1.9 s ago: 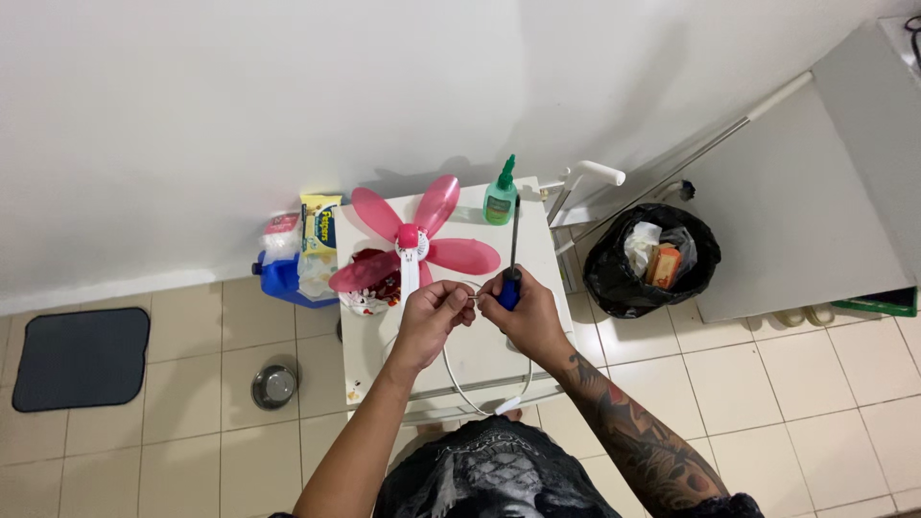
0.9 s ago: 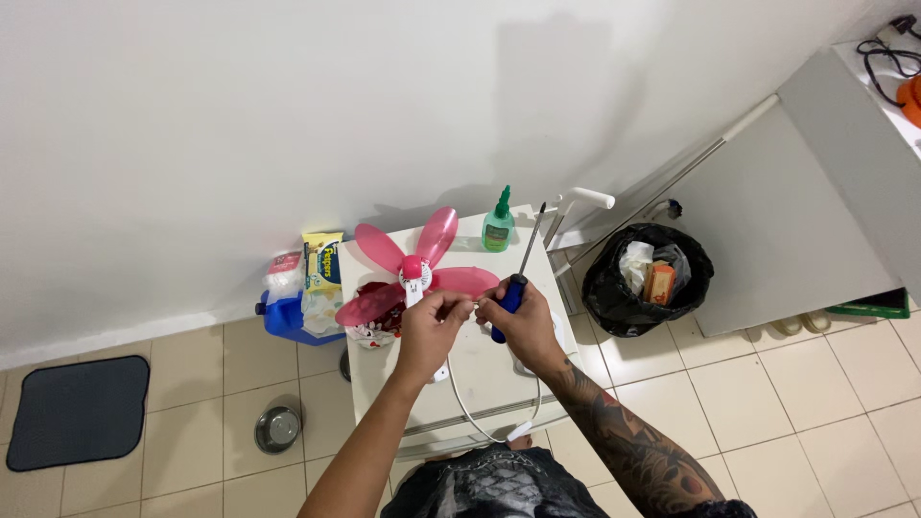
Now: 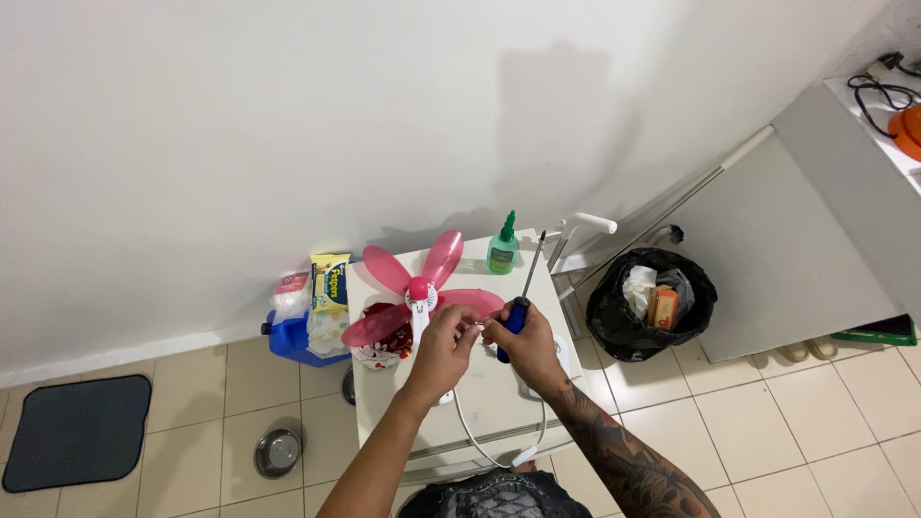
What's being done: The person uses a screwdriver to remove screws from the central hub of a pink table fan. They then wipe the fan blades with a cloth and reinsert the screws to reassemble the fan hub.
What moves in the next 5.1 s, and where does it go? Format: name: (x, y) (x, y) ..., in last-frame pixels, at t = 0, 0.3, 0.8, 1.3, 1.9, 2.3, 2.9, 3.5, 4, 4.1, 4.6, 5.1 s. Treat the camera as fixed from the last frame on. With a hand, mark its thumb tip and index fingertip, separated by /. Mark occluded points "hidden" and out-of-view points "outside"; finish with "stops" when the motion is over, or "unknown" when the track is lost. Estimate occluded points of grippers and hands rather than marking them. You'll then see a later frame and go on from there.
small metal screw: (479, 325) (480, 327) hidden hidden hidden (480, 326) (481, 325) (482, 325) (483, 325) (484, 325) (490, 326) (502, 329)
left hand: (480, 328)/(472, 317) (478, 328)/(474, 318) (483, 327)/(474, 320) (479, 327)/(475, 322) (482, 326)/(474, 323) (480, 331)/(474, 317) (477, 326)/(472, 323) (474, 325)/(470, 323) (476, 323)/(472, 321) (477, 323)/(473, 322) (483, 326)/(479, 323) (494, 326)/(491, 324)

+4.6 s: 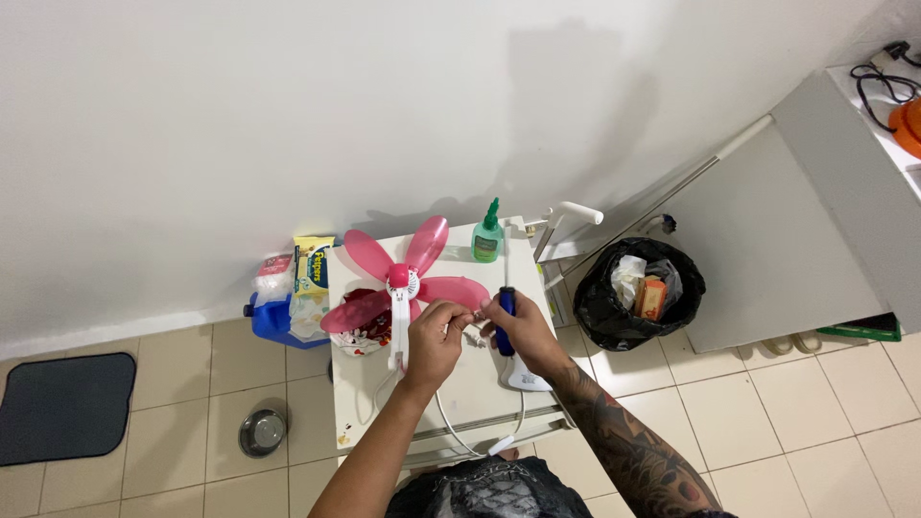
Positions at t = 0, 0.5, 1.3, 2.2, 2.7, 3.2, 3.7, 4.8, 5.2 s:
blue-handled screwdriver: (507, 291) (523, 288) (518, 295) (486, 317) (505, 317) (523, 311) (525, 301) (542, 322) (528, 335)
small metal screw: (478, 315) (489, 318) hidden (464, 333) hidden hidden hidden (477, 357) (475, 358)
left hand: (470, 314)/(466, 311) (481, 315)/(478, 313) (481, 318)/(478, 316) (457, 328)/(453, 327) (474, 328)/(470, 328) (488, 325)/(485, 325) (492, 324)/(488, 323) (471, 348)/(468, 354) (480, 351)/(470, 354)
right hand: (482, 310)/(490, 307) (492, 321)/(505, 307) (493, 318)/(501, 311) (466, 336)/(480, 328) (482, 333)/(495, 328) (498, 328)/(506, 327) (503, 326)/(511, 322) (524, 349)/(529, 347) (516, 364)/(522, 362)

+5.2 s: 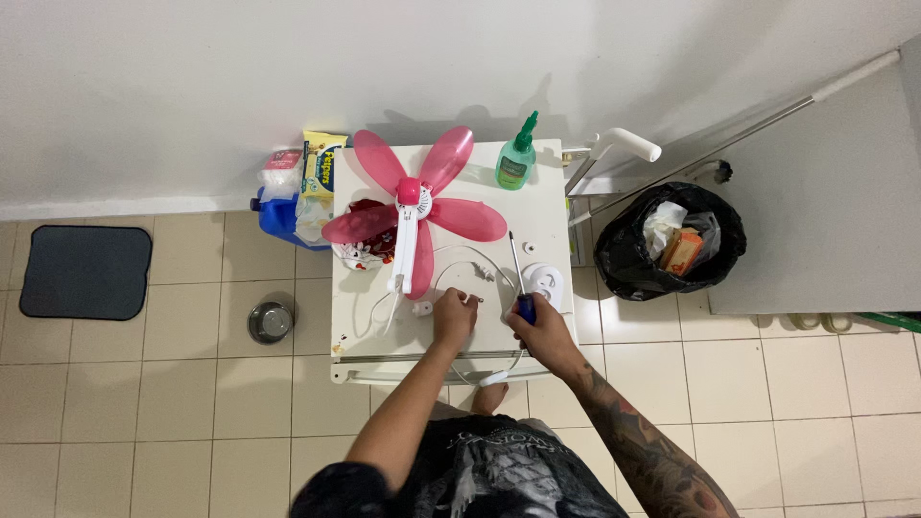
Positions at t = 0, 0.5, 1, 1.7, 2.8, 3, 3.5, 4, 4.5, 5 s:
blue-handled screwdriver: (522, 294) (432, 266) (453, 294) (448, 336) stops
red and white patterned cloth: (364, 237) (364, 237) (364, 237) (364, 237) (363, 251) (343, 265) (315, 217) (435, 204) (455, 177) (453, 190)
green spray bottle: (517, 157) (517, 157) (517, 157) (517, 157) (517, 157) (517, 157) (517, 157) (516, 195) (503, 276) (523, 221)
small white plastic knob: (422, 308) hidden hidden (409, 284) hidden hidden hidden hidden hidden hidden
small metal screw: (469, 299) hidden hidden hidden hidden hidden (474, 324) stops
left hand: (476, 294)/(465, 295) (426, 318)/(420, 290) (424, 317)/(425, 305) (418, 292)/(420, 272) (353, 263)/(347, 267) (320, 263)/(326, 273) (298, 223)/(300, 210) (407, 200)/(419, 186) (425, 165)/(440, 155) (425, 178)/(438, 171)
right hand: (508, 317)/(515, 315) (437, 284)/(447, 282) (460, 317)/(479, 298) (468, 279)/(476, 264) (378, 266)/(372, 235) (381, 256)/(379, 236) (499, 204)/(540, 186) (511, 192)/(538, 158) (480, 226)/(486, 208) (521, 185)/(539, 177)

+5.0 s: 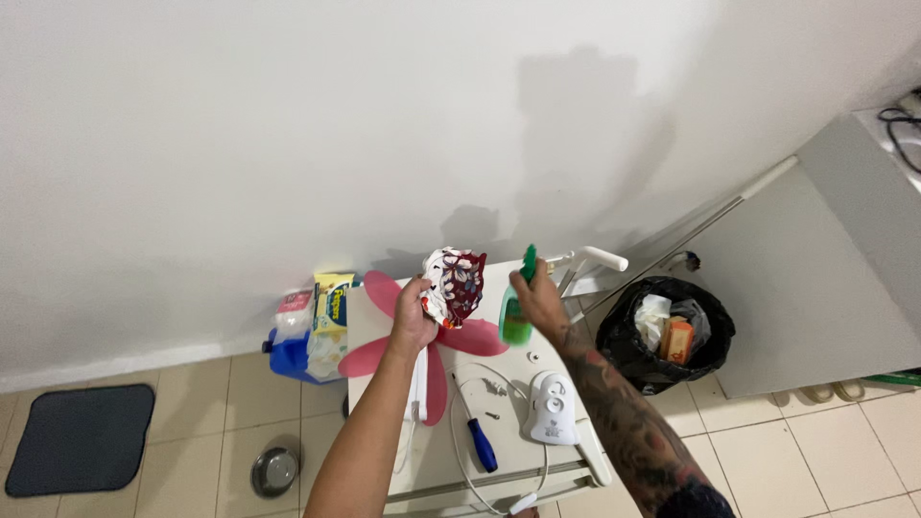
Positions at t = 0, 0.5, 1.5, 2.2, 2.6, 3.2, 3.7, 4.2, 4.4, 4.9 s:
red and white patterned cloth: (453, 286) (443, 308) (501, 315) (496, 307) (490, 317) (475, 324) (479, 323) (476, 328) (488, 325) (491, 324)
green spray bottle: (520, 307) (522, 273) (507, 278) stops
small white plastic knob: hidden hidden (435, 309) (469, 330) (454, 312) hidden hidden hidden (471, 315) (469, 314)
left hand: (427, 280)/(438, 272) (414, 303)/(424, 297) (441, 316)/(436, 295) (481, 338)/(474, 311) (458, 323)/(454, 291) (459, 344)/(475, 309) (466, 338)/(473, 313) (463, 305)/(470, 316) (462, 311)/(469, 321) (454, 304)/(464, 307)
right hand: (512, 275)/(526, 266) (515, 270)/(542, 247) (526, 314)/(511, 305) (482, 314)/(479, 307) (508, 314)/(483, 299) (478, 320)/(471, 315) (484, 317)/(474, 312) (475, 321)/(472, 311) (490, 314)/(481, 309) (504, 302)/(479, 306)

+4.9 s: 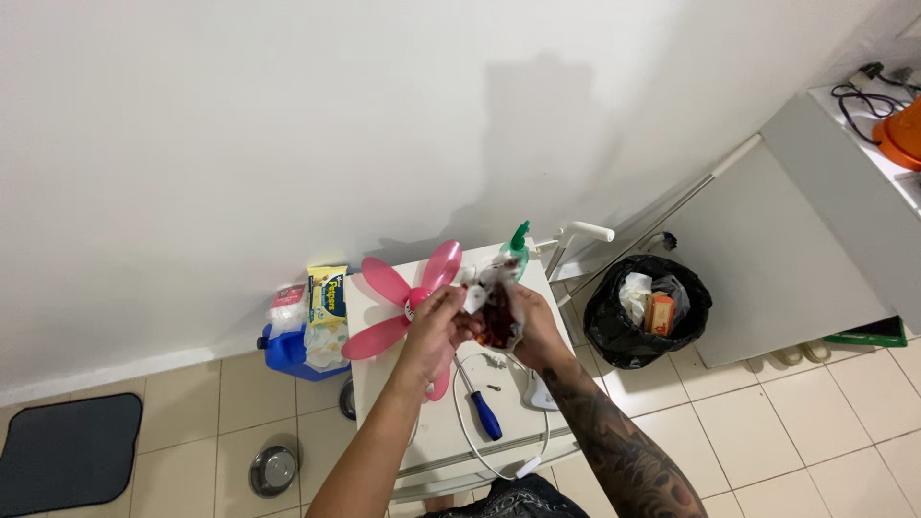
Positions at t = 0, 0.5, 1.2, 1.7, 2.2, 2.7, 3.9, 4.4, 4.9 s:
small white plastic knob: (473, 299) (464, 299) (450, 299) (458, 299) (460, 300) (462, 301) hidden (475, 300) hidden
left hand: (459, 290)/(469, 293) (474, 315)/(468, 293) (457, 306)/(462, 277) (459, 308)/(464, 292) (460, 300)/(465, 286) (464, 308)/(470, 278) (476, 320)/(475, 310) (475, 311)/(475, 287) (464, 314)/(473, 291)
right hand: (506, 286)/(482, 292) (491, 290)/(480, 301) (506, 292)/(480, 292) (487, 298)/(472, 297) (491, 295)/(477, 296) (497, 301)/(479, 295) (492, 292)/(488, 299) (510, 290)/(487, 289) (488, 309)/(477, 309)

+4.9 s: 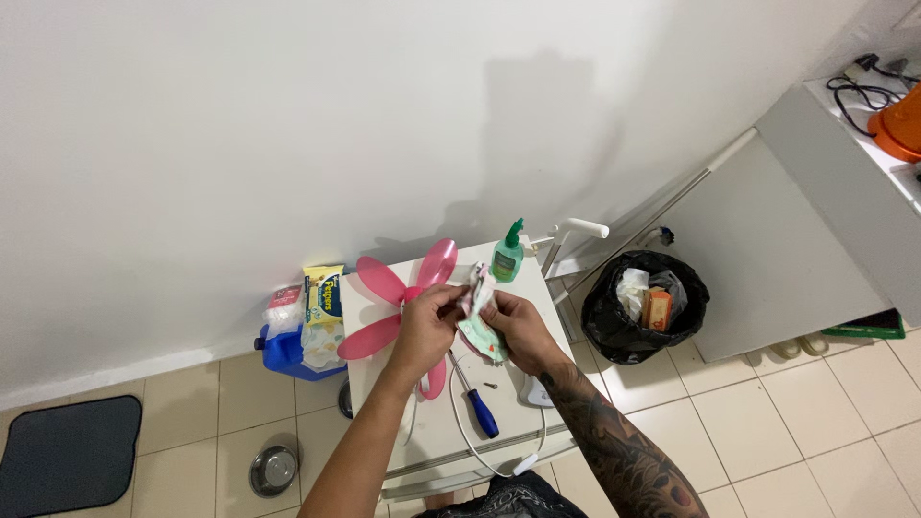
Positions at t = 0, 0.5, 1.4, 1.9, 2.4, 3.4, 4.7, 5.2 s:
red and white patterned cloth: (481, 312) (483, 306) (486, 301) (495, 307) (486, 301) (503, 312) (540, 335) (462, 346)
small white plastic knob: hidden hidden hidden (458, 289) (452, 288) (447, 300) (507, 330) (505, 326)
left hand: (462, 311)/(470, 288) (472, 317)/(474, 291) (476, 306)/(474, 291) (449, 292)/(459, 286) (455, 297)/(447, 295) (448, 302)/(441, 293) (497, 318)/(495, 323) (463, 346)/(465, 356)
right hand: (486, 306)/(475, 306) (492, 297)/(479, 294) (490, 290)/(475, 288) (499, 289)/(483, 292) (492, 303)/(480, 296) (506, 300)/(500, 298) (544, 323)/(536, 320) (470, 338)/(463, 330)

